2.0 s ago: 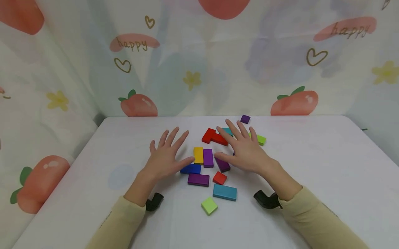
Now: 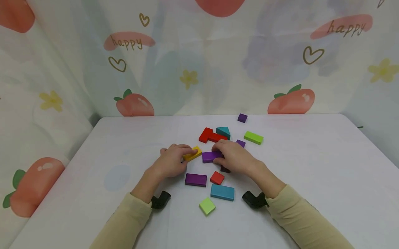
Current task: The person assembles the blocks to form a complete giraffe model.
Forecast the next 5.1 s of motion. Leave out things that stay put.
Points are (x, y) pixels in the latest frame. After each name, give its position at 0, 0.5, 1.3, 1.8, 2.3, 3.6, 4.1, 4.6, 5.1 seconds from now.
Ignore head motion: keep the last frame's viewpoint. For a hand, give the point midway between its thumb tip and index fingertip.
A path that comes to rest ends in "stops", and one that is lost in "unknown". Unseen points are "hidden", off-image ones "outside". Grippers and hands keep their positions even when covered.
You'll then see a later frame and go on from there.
yellow rectangular block: (192, 154) (196, 160) (200, 166) stops
bright purple rectangular block: (211, 157) (213, 150) (204, 155) (203, 156) stops
dark plum rectangular block: (196, 180) (196, 180) (196, 180) (196, 180) (196, 180) (195, 180) (206, 170) (216, 164) (212, 163)
left hand: (200, 157) (201, 163) (203, 169) stops
right hand: (220, 157) (222, 149) (214, 154) (213, 155) (214, 155) (206, 182) (218, 172) (227, 165) (224, 164)

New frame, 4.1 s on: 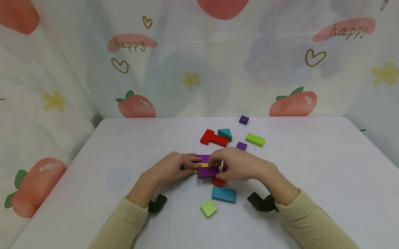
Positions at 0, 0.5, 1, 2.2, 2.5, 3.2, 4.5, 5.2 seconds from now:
dark plum rectangular block: (208, 172) (218, 166) (214, 165) (220, 168) stops
dark plum rectangular block: hidden hidden hidden hidden hidden (239, 165) (220, 159) (220, 160)
right hand: (220, 174) (229, 167) (225, 166) (232, 170) (231, 169) (243, 167) (229, 161) (229, 166)

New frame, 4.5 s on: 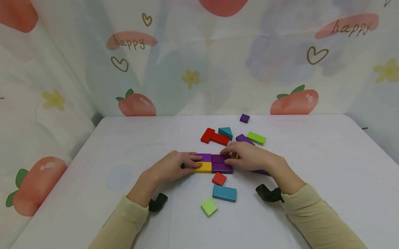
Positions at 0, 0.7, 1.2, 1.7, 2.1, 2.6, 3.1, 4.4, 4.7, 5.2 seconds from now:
violet rectangular block: (262, 172) (262, 172) (262, 172) (262, 172) (262, 172) (262, 172) (262, 172) (246, 179) (240, 185) (233, 183)
right hand: (229, 160) (230, 164) (235, 159) (234, 161) (232, 180) (234, 190) (252, 168) (252, 179) (245, 186) (240, 185)

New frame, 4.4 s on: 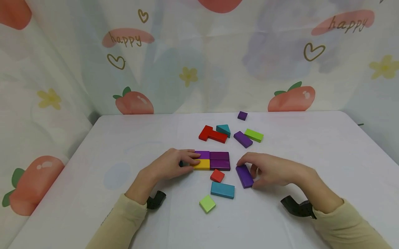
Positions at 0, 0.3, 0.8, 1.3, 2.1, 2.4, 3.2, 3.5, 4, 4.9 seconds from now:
yellow rectangular block: (201, 165) (201, 165) (201, 165) (201, 165) (201, 165) (201, 165) (201, 165) (201, 165) (202, 166) (202, 173)
violet rectangular block: (244, 176) (238, 182) (231, 180) (229, 179) (228, 180) (227, 180) (227, 179) (227, 179) (227, 181) (228, 188)
teal rectangular block: (223, 190) (223, 190) (216, 189) (212, 189) stops
right hand: (250, 176) (243, 183) (238, 181) (236, 182) (236, 171) (234, 170) (231, 169) (231, 171) (231, 173) (231, 180)

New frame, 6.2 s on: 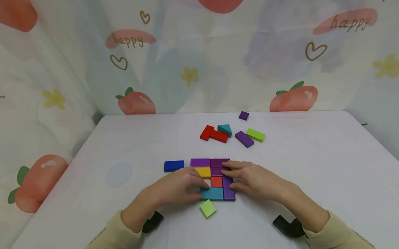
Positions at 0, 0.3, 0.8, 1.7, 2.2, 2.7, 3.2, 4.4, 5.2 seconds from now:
teal rectangular block: (212, 194) (202, 194) (191, 192) (195, 192) (195, 189) stops
lime green square block: (208, 209) (208, 209) (208, 209) (208, 209) (208, 209) (208, 209) (208, 209) (196, 212) (195, 208)
left hand: (214, 193) (205, 195) (194, 196) (201, 196) (201, 193) (202, 193) (205, 196) (208, 217) (201, 211)

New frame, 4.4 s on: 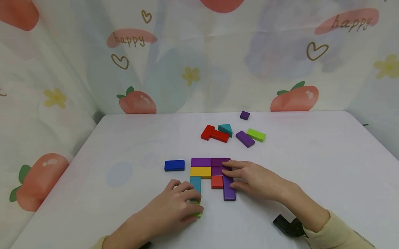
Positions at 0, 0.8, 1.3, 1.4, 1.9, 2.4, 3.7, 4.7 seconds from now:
red square block: (217, 182) (217, 182) (217, 182) (217, 182) (217, 182) (216, 182) (214, 189) (229, 202)
left hand: (208, 217) (201, 211) (203, 209) (203, 204) (209, 184) (209, 183) unknown

